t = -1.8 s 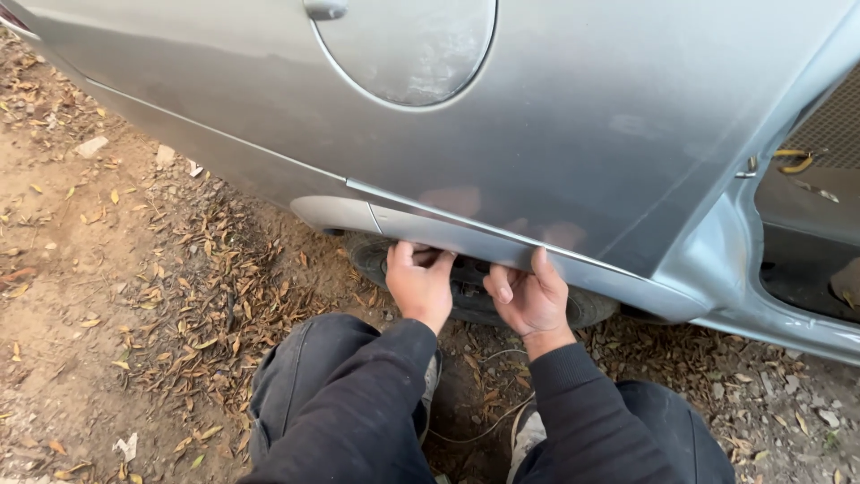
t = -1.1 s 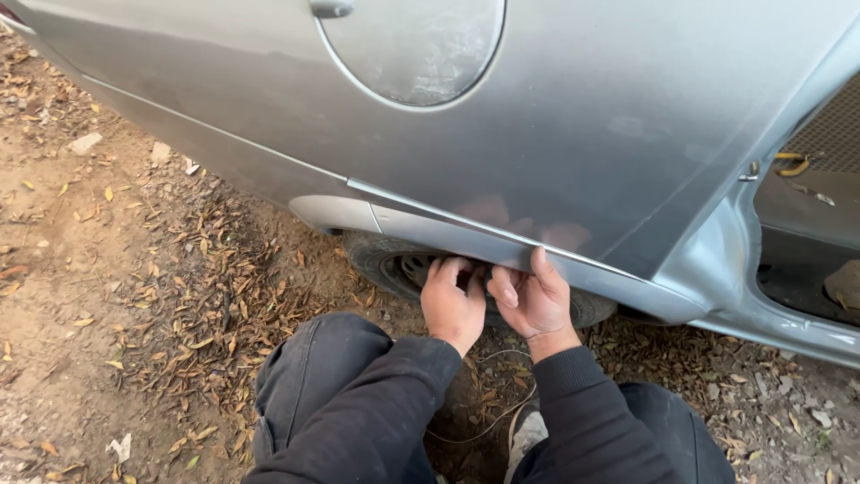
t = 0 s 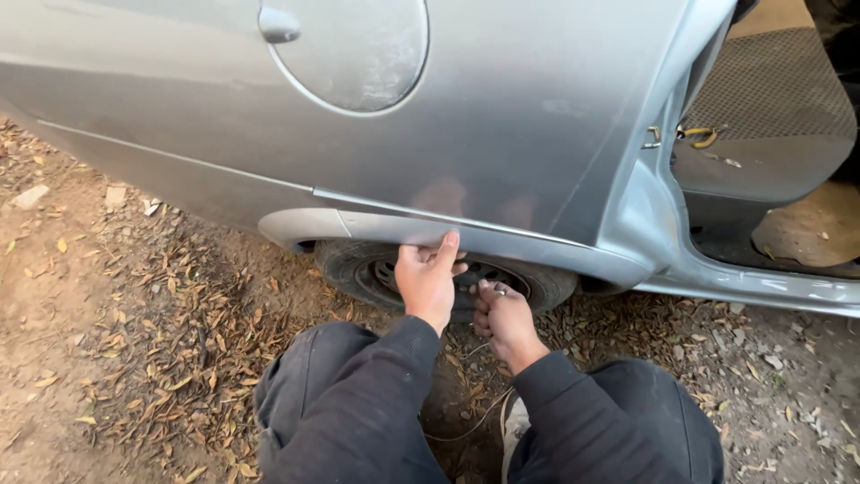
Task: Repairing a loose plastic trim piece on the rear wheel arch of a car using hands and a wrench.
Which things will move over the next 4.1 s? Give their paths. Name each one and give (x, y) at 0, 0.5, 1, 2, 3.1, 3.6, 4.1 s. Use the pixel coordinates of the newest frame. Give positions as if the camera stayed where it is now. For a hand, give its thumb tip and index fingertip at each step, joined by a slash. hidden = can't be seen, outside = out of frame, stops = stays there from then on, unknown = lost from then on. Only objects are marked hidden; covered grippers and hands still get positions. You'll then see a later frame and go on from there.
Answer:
small silver wrench: (494, 290) (486, 294) (485, 295) hidden (454, 268) (450, 269) hidden
left hand: (454, 237)/(442, 233) (443, 244)/(432, 234) (430, 233)/(424, 217) (443, 248)/(439, 227) (446, 247)/(444, 234) (446, 245)/(444, 234) (440, 244)/(439, 230)
right hand: (485, 281)/(478, 292) (477, 283)/(470, 294) (471, 283)/(466, 315) (470, 264)/(462, 279) (460, 273)/(451, 269) (454, 273)/(445, 270) (449, 264)/(439, 279)

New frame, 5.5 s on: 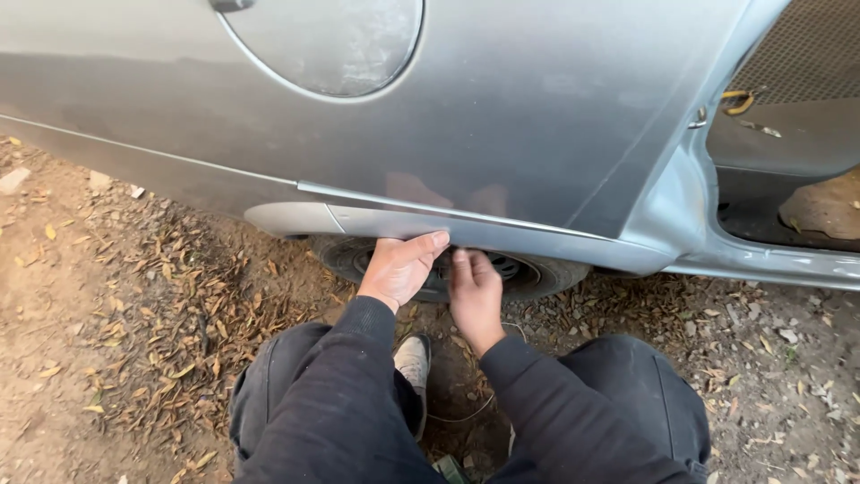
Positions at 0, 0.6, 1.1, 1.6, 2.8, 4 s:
right hand: (454, 253)/(444, 265) (506, 246)/(497, 258) (489, 250)/(478, 261) (450, 249)/(438, 261) (493, 251)/(488, 252) (487, 244)/(482, 250)

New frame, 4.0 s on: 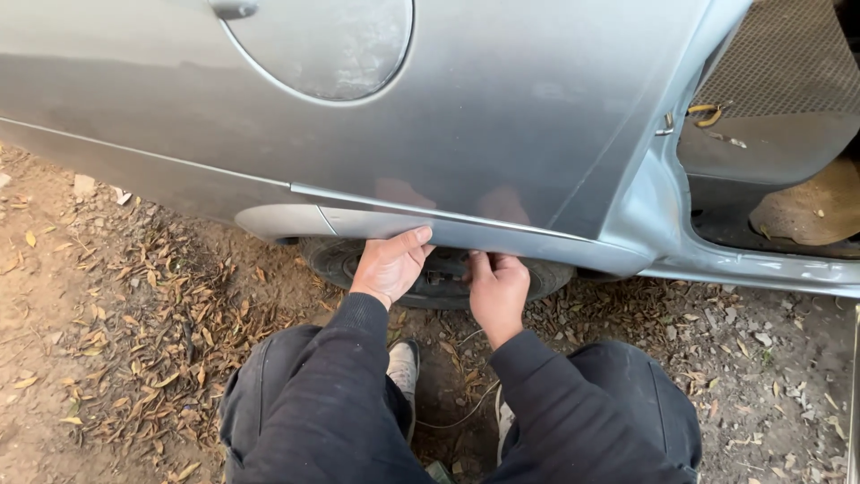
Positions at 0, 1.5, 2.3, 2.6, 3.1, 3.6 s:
small silver wrench: hidden hidden hidden (441, 259) (459, 272) (477, 285)
left hand: (425, 233)/(422, 207) (425, 237)/(422, 228) (424, 239)/(427, 235) (424, 242)/(426, 226) (425, 241)/(426, 216) (434, 240)/(431, 220)
right hand: (477, 246)/(472, 251) (419, 259)/(417, 272) (422, 258)/(420, 266) (433, 265)/(433, 270) (495, 255)/(496, 254) (500, 307)/(498, 317)

